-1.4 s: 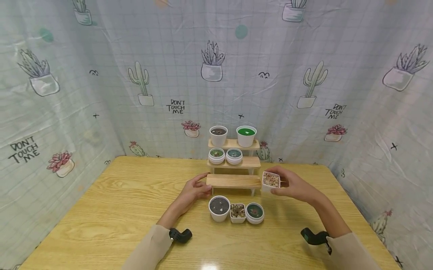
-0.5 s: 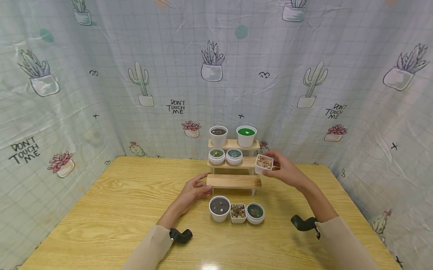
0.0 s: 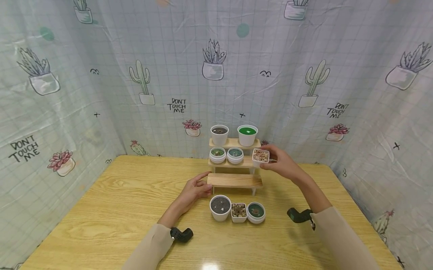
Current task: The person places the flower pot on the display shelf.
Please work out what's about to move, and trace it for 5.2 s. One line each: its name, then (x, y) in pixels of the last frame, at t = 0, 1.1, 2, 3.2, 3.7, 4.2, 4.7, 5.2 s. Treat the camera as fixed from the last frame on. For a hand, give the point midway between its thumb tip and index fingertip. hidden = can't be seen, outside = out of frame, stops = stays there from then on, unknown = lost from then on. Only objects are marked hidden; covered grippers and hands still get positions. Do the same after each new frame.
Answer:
square white pot with pinkish pebbles: (260, 157) (255, 153) (252, 153) stops
right hand: (259, 157) (255, 152) (252, 152) (253, 152) (255, 151) (256, 151) (256, 151) (262, 155)

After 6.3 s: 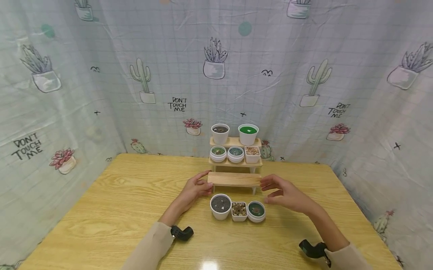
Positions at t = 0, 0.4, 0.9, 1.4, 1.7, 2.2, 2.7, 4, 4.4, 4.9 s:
right hand: (260, 190) (256, 199) (253, 206) (253, 211) (252, 212) (253, 216) (253, 216) (255, 212) (255, 211) (255, 208)

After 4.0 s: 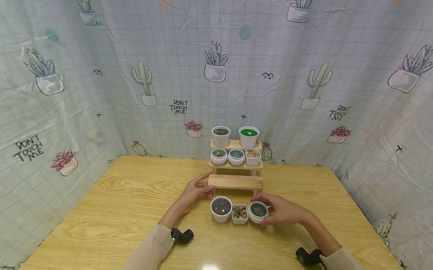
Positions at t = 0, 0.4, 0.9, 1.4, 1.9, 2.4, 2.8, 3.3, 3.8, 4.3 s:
round white pot with dark green filling: (258, 211) (258, 211) (258, 208) (257, 205) (254, 197) (247, 188) (241, 181) (232, 180) (226, 179) (221, 178)
right hand: (255, 214) (255, 213) (255, 210) (254, 206) (250, 198) (244, 188) (237, 181) (230, 179) (224, 179) (219, 178)

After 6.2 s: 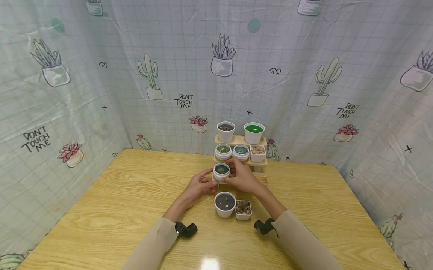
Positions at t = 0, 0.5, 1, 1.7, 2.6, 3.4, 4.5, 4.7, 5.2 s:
right hand: (222, 172) (222, 172) (223, 172) (238, 181) (242, 201) (240, 208) (240, 209) (242, 208) (242, 205)

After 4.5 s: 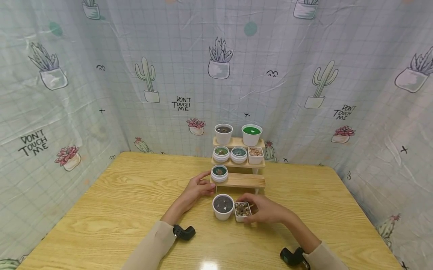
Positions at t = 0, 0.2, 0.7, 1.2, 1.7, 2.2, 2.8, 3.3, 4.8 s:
square white pot with brown pebbles: (243, 211) (244, 209) (245, 207) (246, 203) (246, 194) (244, 182) (241, 176) (241, 176) (237, 175)
right hand: (239, 212) (240, 211) (241, 208) (242, 204) (243, 194) (240, 182) (237, 176) stops

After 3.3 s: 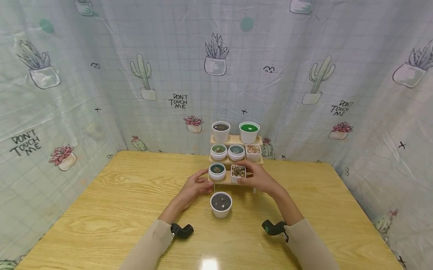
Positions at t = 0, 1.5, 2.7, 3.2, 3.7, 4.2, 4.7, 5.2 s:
right hand: (234, 173) (233, 172) (236, 171) (237, 171) (237, 171) (238, 173) (241, 179) (240, 189)

